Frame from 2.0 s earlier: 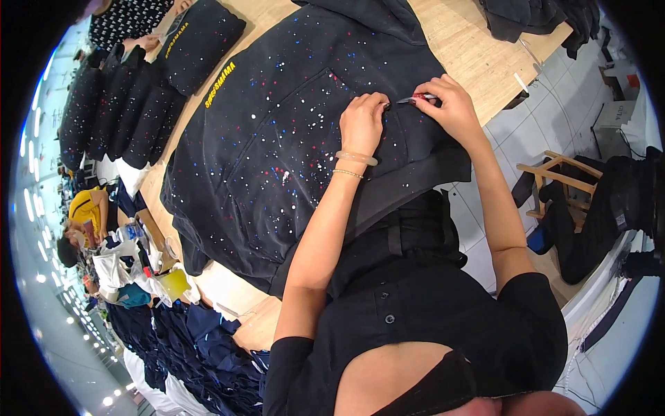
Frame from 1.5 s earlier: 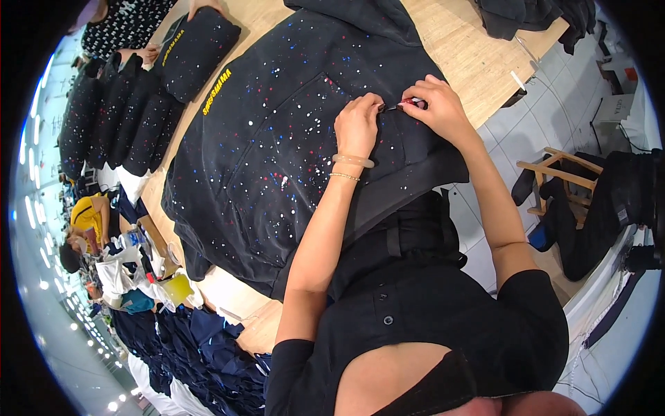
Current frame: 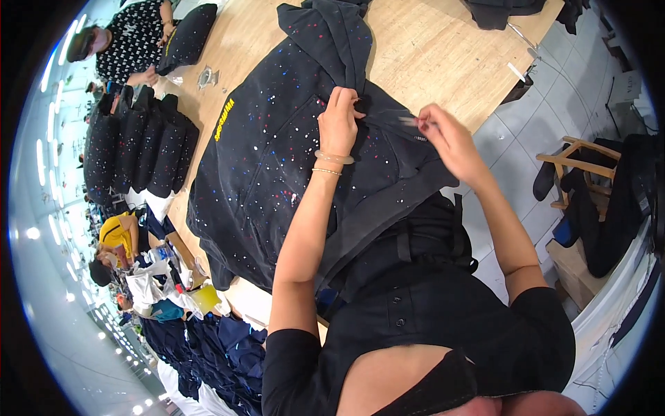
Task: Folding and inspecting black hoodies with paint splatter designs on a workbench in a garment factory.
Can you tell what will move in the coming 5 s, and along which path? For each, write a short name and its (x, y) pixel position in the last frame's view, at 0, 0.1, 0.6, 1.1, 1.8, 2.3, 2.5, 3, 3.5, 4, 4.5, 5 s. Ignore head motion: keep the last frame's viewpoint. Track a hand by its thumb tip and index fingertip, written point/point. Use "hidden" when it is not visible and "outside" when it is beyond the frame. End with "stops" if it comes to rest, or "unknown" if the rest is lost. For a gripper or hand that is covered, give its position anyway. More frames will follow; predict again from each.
black paint-splattered hoodie: (301, 161) (302, 160) (300, 161) (297, 161) (297, 162) (285, 172) (281, 179) (278, 184) (276, 185) (297, 169) (324, 221) (371, 206)
small red thread snips: (416, 122) (409, 109) (381, 109) (431, 71) (447, 81) (464, 78) (405, 112) (332, 144) (455, 27) (446, 32) stops
left hand: (351, 101)/(355, 100) (349, 101)/(353, 101) (350, 100)/(354, 100) (363, 108)/(368, 109) (363, 105)/(366, 103) (406, 202)/(404, 196) (250, 235)/(242, 237) (323, 222)/(295, 219) (261, 234)/(261, 231) (214, 226)/(222, 229) (273, 315)/(274, 318) (233, 183)/(225, 177)
right hand: (418, 131)/(421, 123) (413, 113)/(417, 108) (384, 110)/(393, 101) (432, 74)/(431, 76) (447, 85)/(446, 88) (463, 81)/(456, 83) (412, 113)/(402, 112) (350, 132)/(342, 130) (457, 26)/(461, 19) (353, 30)/(382, 28) (471, 34)/(474, 30) (457, 47)/(468, 41)

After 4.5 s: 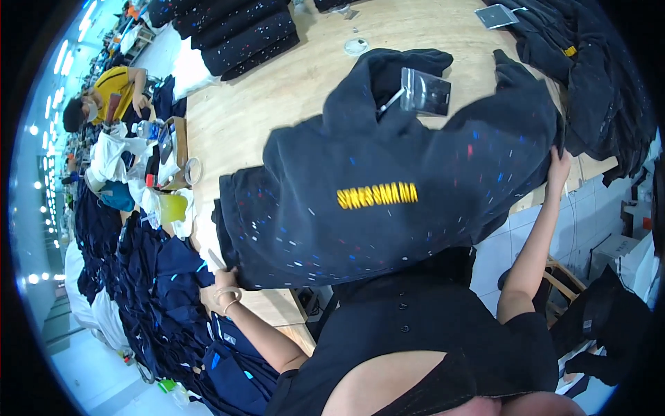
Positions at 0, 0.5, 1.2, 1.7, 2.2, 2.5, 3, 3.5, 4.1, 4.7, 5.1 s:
black paint-splattered hoodie: (379, 203) (388, 214) (393, 202) (403, 183) (367, 186) (369, 193) (400, 172) (389, 144) (346, 177) (363, 177) (346, 171)
left hand: (230, 267)/(229, 270) (331, 111)/(321, 99) (362, 33)/(355, 30) (302, 28)/(312, 13) (162, 291)/(157, 273) (235, 194)/(234, 179) (385, 105)/(383, 101) (328, 45)/(332, 38) (225, 198)/(224, 190) (226, 199)/(224, 188) (228, 192)/(230, 180)
right hand: (554, 142)/(555, 140) (537, 142)/(545, 144) (445, 121)/(445, 111) (411, 236)/(406, 208) (467, 154)/(474, 136) (466, 146)/(470, 131) (472, 224)/(474, 236) (491, 156)/(482, 167) (487, 162)/(479, 140) (498, 177)/(497, 169) (516, 160)/(520, 150)

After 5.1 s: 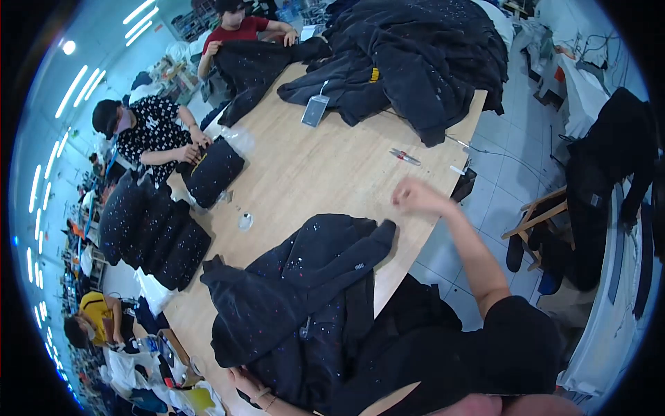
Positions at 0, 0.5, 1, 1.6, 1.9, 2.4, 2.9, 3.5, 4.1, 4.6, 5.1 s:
black paint-splattered hoodie: (301, 307) (302, 298) (303, 297) (300, 305) (301, 302) (296, 312) (295, 306) (281, 305) (273, 301) (266, 296) (314, 296)
left hand: (229, 365)/(226, 357) (233, 360)/(231, 351) (232, 359)/(230, 351) (238, 359)/(236, 350) (234, 360)/(241, 356) (235, 362)/(241, 357) (220, 358)/(222, 354) (163, 348)/(160, 343) unknown
right hand: (396, 201)/(394, 191) (465, 10)/outside (456, 5)/outside (381, 107)/(364, 80) (394, 208)/(395, 214) (404, 240)/(406, 237) (362, 191)/(357, 191) (340, 126)/(333, 126) unknown

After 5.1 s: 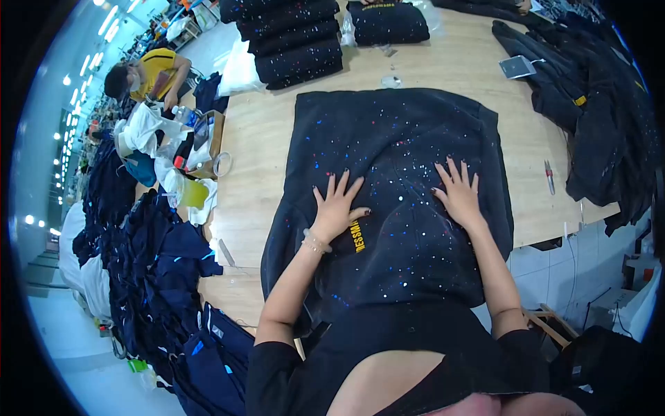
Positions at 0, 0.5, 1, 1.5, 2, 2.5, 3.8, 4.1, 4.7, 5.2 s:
black paint-splattered hoodie: (395, 198) (394, 197) (391, 200) (394, 197) (398, 200) (393, 188) (419, 74) (385, 145) (384, 147) (378, 171)
left hand: (369, 208)/(360, 175) (281, 185)/(282, 189) (270, 197)/(272, 199) (268, 196)/(271, 196) (269, 201)/(273, 197) (262, 191)/(267, 190) (198, 199)/(213, 182) (279, 230)/(279, 231) (278, 226)/(280, 231) (281, 243)/(280, 246)
right hand: (438, 190)/(442, 166) (508, 161)/(507, 161) (505, 154)/(506, 164) (502, 163)/(505, 170) (504, 167)/(512, 170) (497, 157)/(503, 155) (590, 98)/(592, 81) (527, 176)/(526, 173) (517, 174)/(515, 182) (527, 193)/(526, 202)

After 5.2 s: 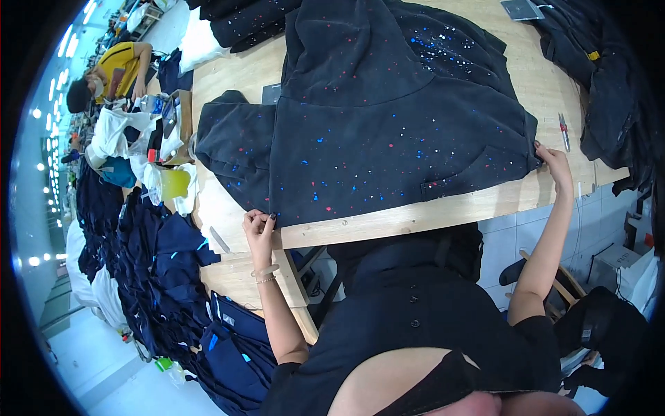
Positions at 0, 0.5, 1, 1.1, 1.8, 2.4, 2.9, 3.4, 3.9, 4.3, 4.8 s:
black paint-splattered hoodie: (369, 125) (377, 120) (372, 125) (372, 125) (349, 140) (344, 147) (348, 134) (355, 129) (346, 130) (369, 139) (374, 134)
left hand: (273, 218)/(272, 222) (269, 215)/(269, 214) (257, 208)/(255, 209) (246, 180)/(243, 175) (253, 208)/(257, 211) (285, 228)/(276, 229) (309, 211)/(284, 185) (310, 210)/(284, 184) (309, 210)/(283, 182) (292, 214)/(302, 204) (289, 215)/(306, 213)
right hand: (538, 145)/(536, 155) (534, 153)/(530, 156) (546, 156)/(551, 150) (527, 131)/(534, 115) unknown

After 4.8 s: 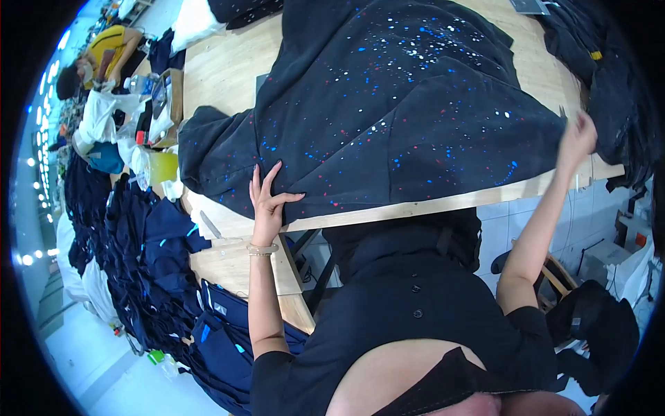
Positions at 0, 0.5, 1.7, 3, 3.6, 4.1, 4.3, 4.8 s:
black paint-splattered hoodie: (374, 114) (378, 112) (411, 100) (361, 104) (366, 105) (352, 112) (363, 104) (372, 102)
left hand: (285, 199)/(302, 196) (280, 202)/(297, 197) (470, 172)/(478, 125) (302, 134)/(319, 126) (356, 149)/(339, 145) (261, 169)/(230, 139) (257, 171)/(232, 144) (411, 67)/(398, 63)
right hand: (565, 116)/(570, 111) (442, 51)/(448, 48) (587, 114)/(577, 104) (454, 169)/(428, 143) (460, 169)/(437, 145) (435, 183)/(409, 171) (432, 186)/(410, 172) (423, 200)/(406, 183)

